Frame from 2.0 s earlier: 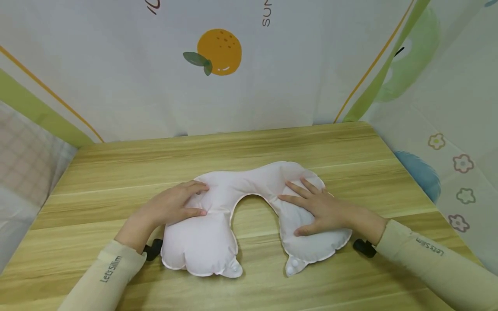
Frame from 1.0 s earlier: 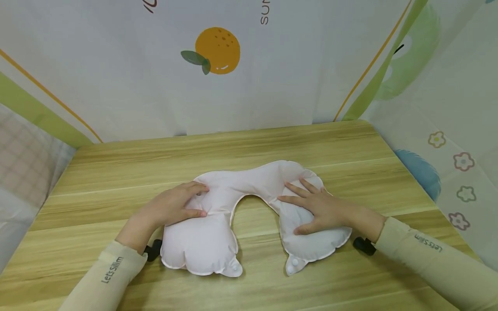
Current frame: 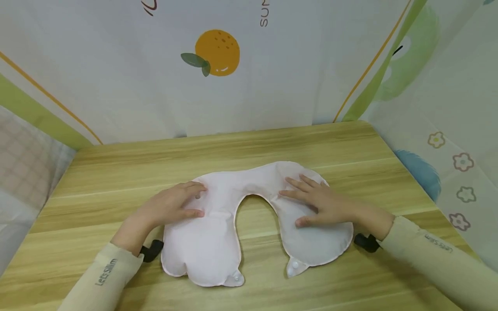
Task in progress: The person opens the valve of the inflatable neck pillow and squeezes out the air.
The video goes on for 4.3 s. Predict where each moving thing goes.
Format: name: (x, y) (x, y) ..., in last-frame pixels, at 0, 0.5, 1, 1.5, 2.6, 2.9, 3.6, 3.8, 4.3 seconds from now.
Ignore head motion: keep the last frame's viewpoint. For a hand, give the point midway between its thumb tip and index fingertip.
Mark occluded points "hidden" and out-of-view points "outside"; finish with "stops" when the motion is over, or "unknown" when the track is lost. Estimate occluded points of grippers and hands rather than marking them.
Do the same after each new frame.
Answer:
right hand: (283, 208) (271, 195) unknown

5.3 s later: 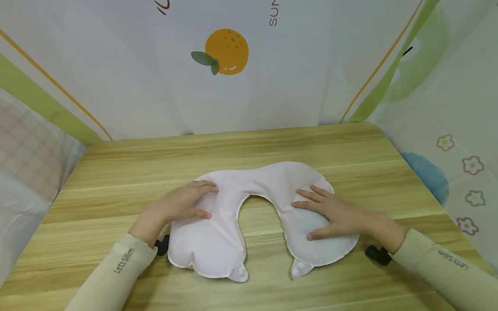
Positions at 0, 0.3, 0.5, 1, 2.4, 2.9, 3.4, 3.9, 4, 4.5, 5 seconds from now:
left hand: (210, 203) (209, 202) (209, 202) (210, 202) (278, 201) (291, 204) (286, 204) (284, 199) (283, 198) (278, 193) (269, 190)
right hand: (296, 221) (295, 223) (295, 223) (296, 224) (306, 200) (302, 197) (300, 197) stops

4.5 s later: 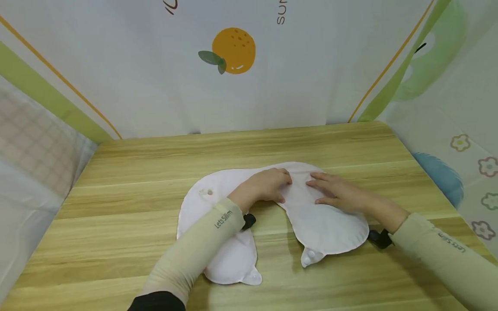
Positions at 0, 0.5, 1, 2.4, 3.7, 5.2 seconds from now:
left hand: (284, 193) (275, 190) (267, 189) (244, 191) (234, 195) (208, 193)
right hand: (307, 193) (308, 193) (309, 194) (309, 194) (288, 198) (289, 196)

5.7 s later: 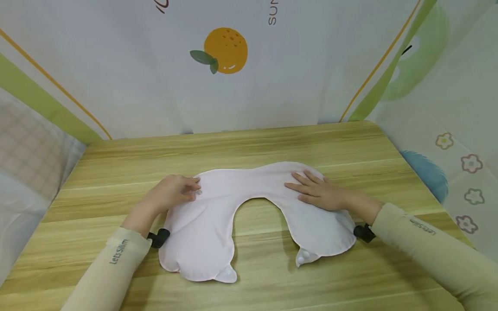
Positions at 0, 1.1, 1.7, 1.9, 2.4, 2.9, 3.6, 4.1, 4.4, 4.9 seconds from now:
left hand: (194, 194) (182, 205) (190, 248) (190, 250) (190, 249) (192, 241) (191, 236) (196, 205) (201, 191) (200, 193)
right hand: (289, 190) (288, 181) (227, 223) (218, 236) (213, 246) (214, 238) (213, 213) (212, 198) stops

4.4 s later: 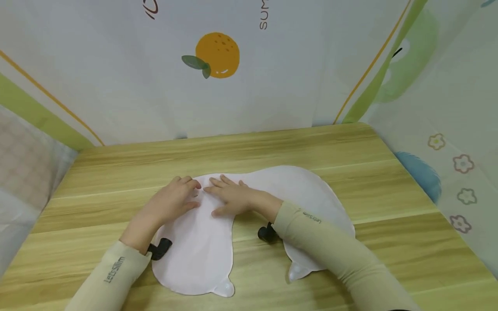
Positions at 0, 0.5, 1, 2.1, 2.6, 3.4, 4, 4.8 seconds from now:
left hand: (195, 197) (194, 198) (194, 199) (194, 197) (203, 195) (203, 195) (208, 195) (208, 196)

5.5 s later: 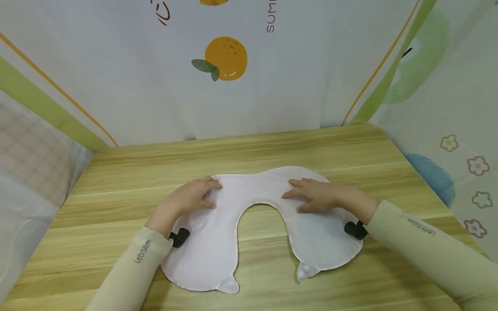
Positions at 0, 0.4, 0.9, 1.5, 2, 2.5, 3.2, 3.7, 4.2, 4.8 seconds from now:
left hand: (215, 197) (214, 197) (215, 196) (268, 206) (297, 219) (293, 224) (292, 225) (289, 225) (288, 220) (297, 216)
right hand: (287, 204) (293, 204) (303, 202) (314, 199) (315, 216) (312, 224) (309, 223) (309, 223) (309, 223) (313, 202)

